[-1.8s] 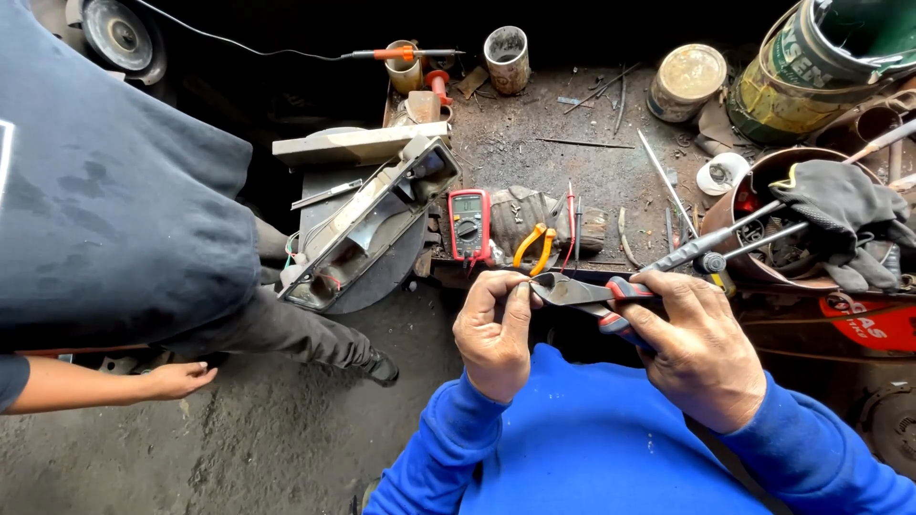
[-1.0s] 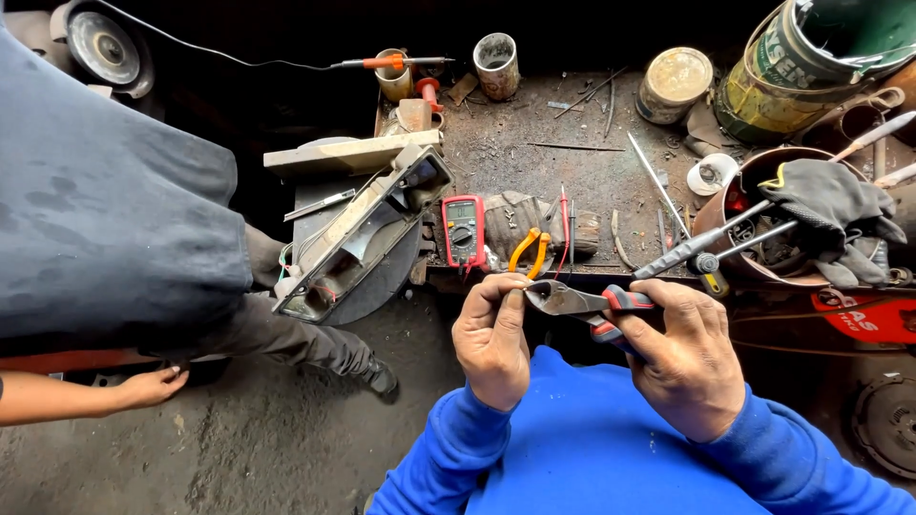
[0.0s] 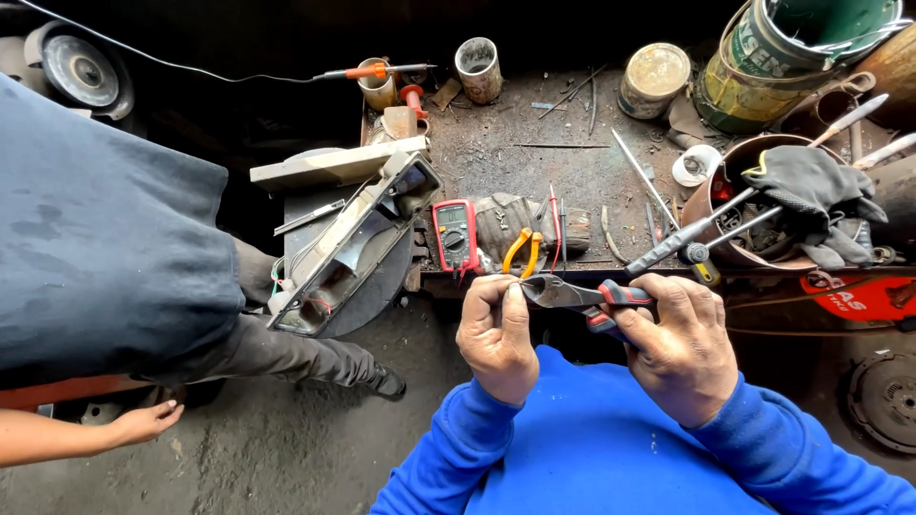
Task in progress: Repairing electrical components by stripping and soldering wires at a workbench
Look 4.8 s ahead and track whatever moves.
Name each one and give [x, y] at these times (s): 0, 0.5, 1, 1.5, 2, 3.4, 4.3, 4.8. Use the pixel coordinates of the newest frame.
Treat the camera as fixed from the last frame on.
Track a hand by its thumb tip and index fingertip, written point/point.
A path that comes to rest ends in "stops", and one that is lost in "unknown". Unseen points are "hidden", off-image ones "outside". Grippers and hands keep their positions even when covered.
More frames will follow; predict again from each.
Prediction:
red and gray handled diagonal cutters: [590, 299] [590, 297] [587, 293] [589, 294] [591, 297] [599, 301] [603, 304] [607, 307]
small metal terminal piece: [518, 283] [524, 271] [520, 269] [522, 272] [525, 276] [533, 275] [539, 278] [542, 282]
left hand: [510, 289]/[519, 294] [517, 281]/[525, 276] [513, 274]/[521, 270] [512, 279]/[523, 272] [515, 283]/[524, 280] [526, 281]/[534, 275] [531, 284]/[538, 276] [536, 287]/[543, 282]
right hand: [627, 316]/[608, 303] [620, 337]/[603, 300] [615, 326]/[602, 297] [622, 329]/[601, 292] [640, 331]/[619, 306] [642, 348]/[611, 298] [642, 344]/[618, 313] [647, 339]/[628, 322]

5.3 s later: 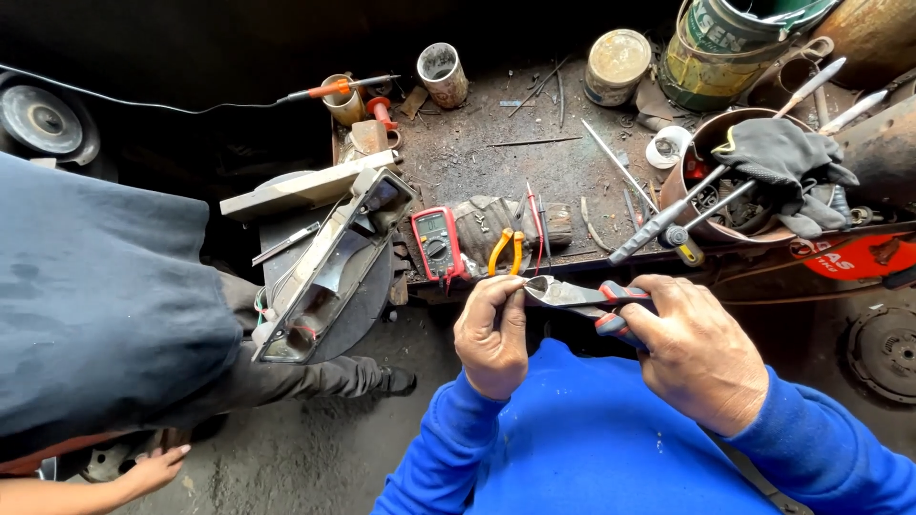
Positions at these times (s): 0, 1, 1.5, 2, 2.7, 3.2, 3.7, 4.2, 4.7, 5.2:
red and gray handled diagonal cutters: [594, 300] [598, 304] [605, 304] [610, 309] [608, 321] [597, 335] [595, 322] stops
small metal terminal piece: [524, 286] [530, 292] [537, 295] [541, 300] [543, 310] [534, 307] [524, 295] stops
left hand: [517, 292]/[522, 285] [522, 298]/[527, 286] [531, 299]/[535, 294] [534, 305]/[540, 298] [536, 316]/[541, 307] [526, 309]/[538, 313] [519, 297]/[534, 299] stops
right hand: [654, 338]/[613, 303] [661, 341]/[621, 312] [669, 330]/[636, 312] [684, 347]/[639, 317] [640, 346]/[636, 339] [629, 365]/[620, 377] [636, 364]/[604, 346] [635, 361]/[601, 335] [629, 357]/[601, 329] [632, 362]/[600, 344]

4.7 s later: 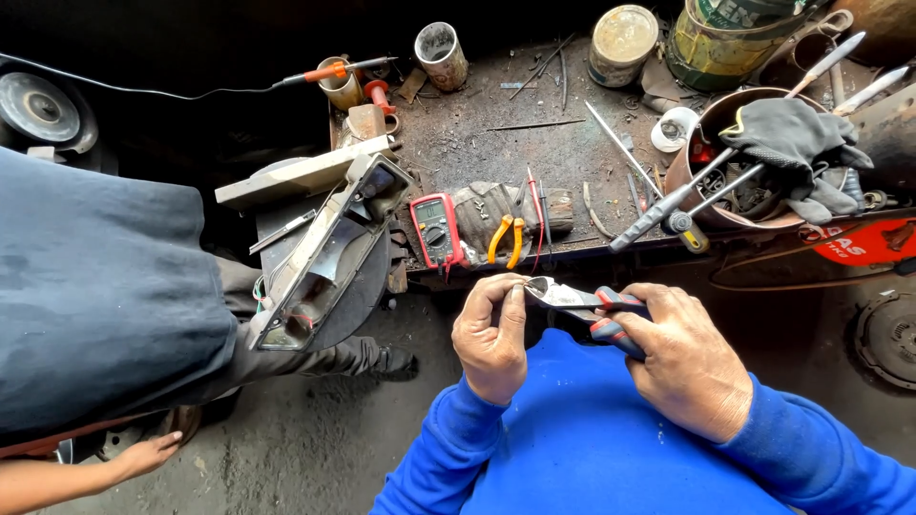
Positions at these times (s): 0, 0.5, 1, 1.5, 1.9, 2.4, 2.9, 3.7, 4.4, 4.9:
red and gray handled diagonal cutters: [590, 303] [590, 306] [589, 312] [588, 305] [593, 303] [596, 303] [590, 301] [575, 296] [574, 296] [566, 293]
small metal terminal piece: [522, 283] [525, 286] [524, 286] [519, 282] [526, 284] [526, 287] [516, 288] [503, 289] [504, 301] [496, 298]
left hand: [515, 290]/[524, 288] [517, 293]/[527, 290] [516, 293]/[526, 292] [514, 287]/[526, 281] [516, 287]/[526, 280] [519, 294]/[523, 281] [513, 293]/[518, 292] [496, 291]/[505, 295] [500, 302]/[506, 304] [490, 301]/[500, 305]
right hand: [627, 346]/[599, 318] [631, 351]/[598, 333] [610, 338]/[610, 342] [623, 341]/[598, 324] [615, 333]/[608, 306] [631, 340]/[612, 301] [630, 346]/[601, 317] [605, 327]/[587, 291] [616, 302]/[588, 280] [623, 297]/[579, 281]

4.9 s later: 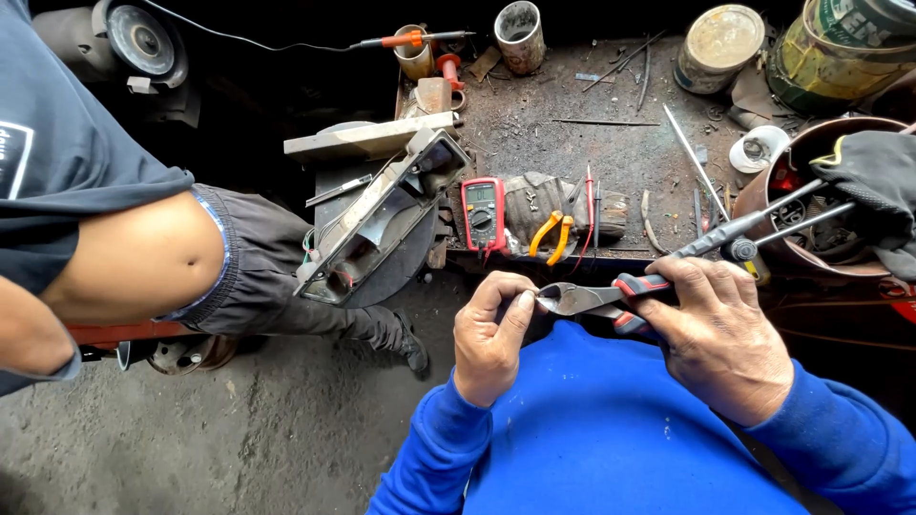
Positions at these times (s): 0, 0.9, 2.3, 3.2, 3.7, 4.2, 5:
red and gray handled diagonal cutters: [605, 300] [593, 303] [637, 217] stops
small metal terminal piece: [534, 292] [516, 295] [443, 333] [438, 312] [472, 261] [475, 245] [484, 251]
black multimeter probe: [597, 215] [597, 215] [597, 215] [574, 236] [536, 262] [546, 263] [559, 267]
left hand: [527, 294]/[537, 300] [513, 296]/[522, 303] [439, 338]/[450, 341] [434, 316]/[445, 321] [465, 262]/[478, 265] [468, 253]/[479, 258] [473, 252]/[485, 258]
right hand: [665, 316]/[622, 290] [596, 343]/[599, 336] [593, 241]/[603, 222] [561, 271]/[577, 263] [547, 266]/[518, 264] [525, 269]/[500, 248] [529, 268]/[502, 254]

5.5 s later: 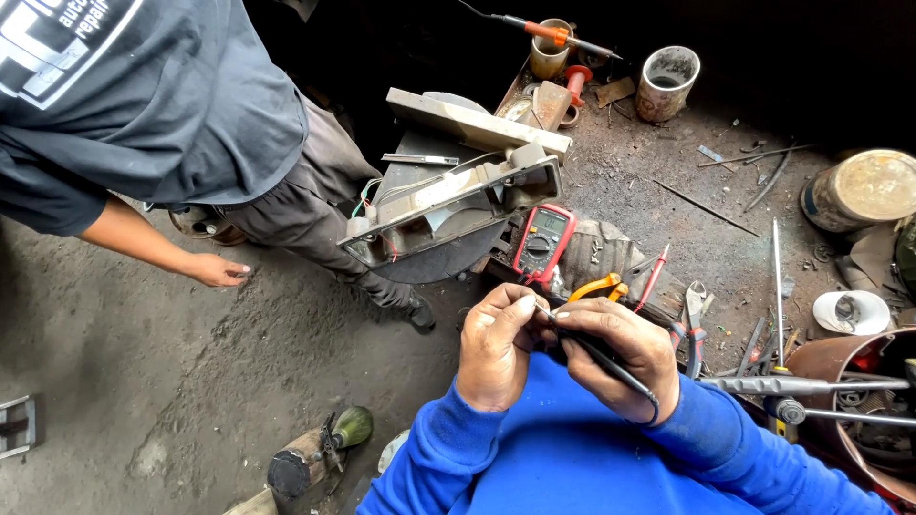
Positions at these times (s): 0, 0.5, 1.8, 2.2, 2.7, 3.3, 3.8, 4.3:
small metal terminal piece: [541, 302] [550, 304] [550, 308] [553, 305] [556, 296] [559, 293] [559, 301] [563, 302]
black multimeter probe: [608, 360] [615, 360] [620, 362] [613, 369] [617, 354] [635, 326] [637, 331] [640, 355]
left hand: [531, 300]/[538, 307] [543, 304]/[552, 309] [542, 306]/[552, 313] [543, 307]/[551, 308] [546, 297]/[555, 298] [551, 291]/[559, 294] [553, 298]/[561, 303] [558, 303]/[565, 309]
right hand: [562, 340]/[556, 323] [566, 336]/[570, 324] [569, 338]/[566, 326] [567, 346]/[571, 330] [570, 328]/[575, 314] [582, 312]/[582, 301] [580, 323]/[578, 312] [579, 328]/[585, 316]

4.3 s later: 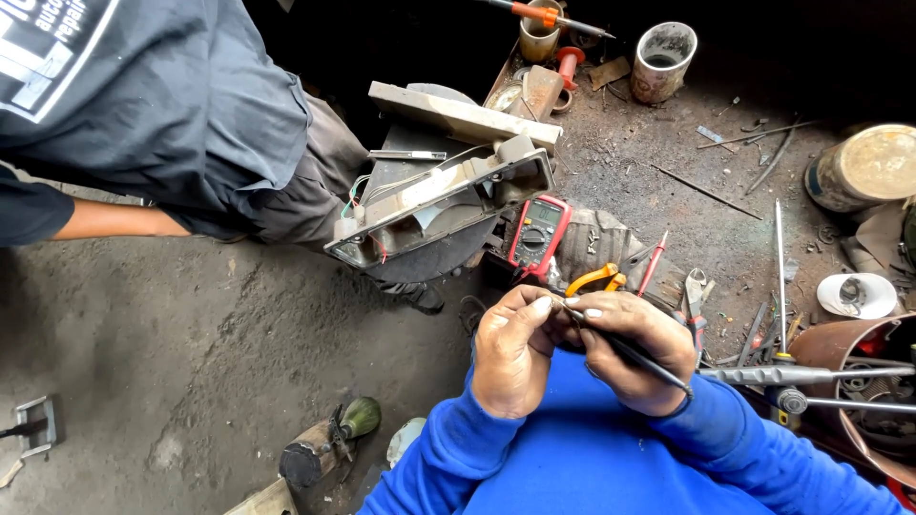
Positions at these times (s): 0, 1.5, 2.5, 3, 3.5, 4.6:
black multimeter probe: [633, 355] [636, 357] [618, 380] [624, 368] [627, 364] [615, 384]
right hand: [571, 328]/[577, 316] [573, 338]/[576, 326] [562, 348]/[565, 342] [565, 340]/[569, 331] [561, 342]/[564, 332] [559, 354]/[561, 346]

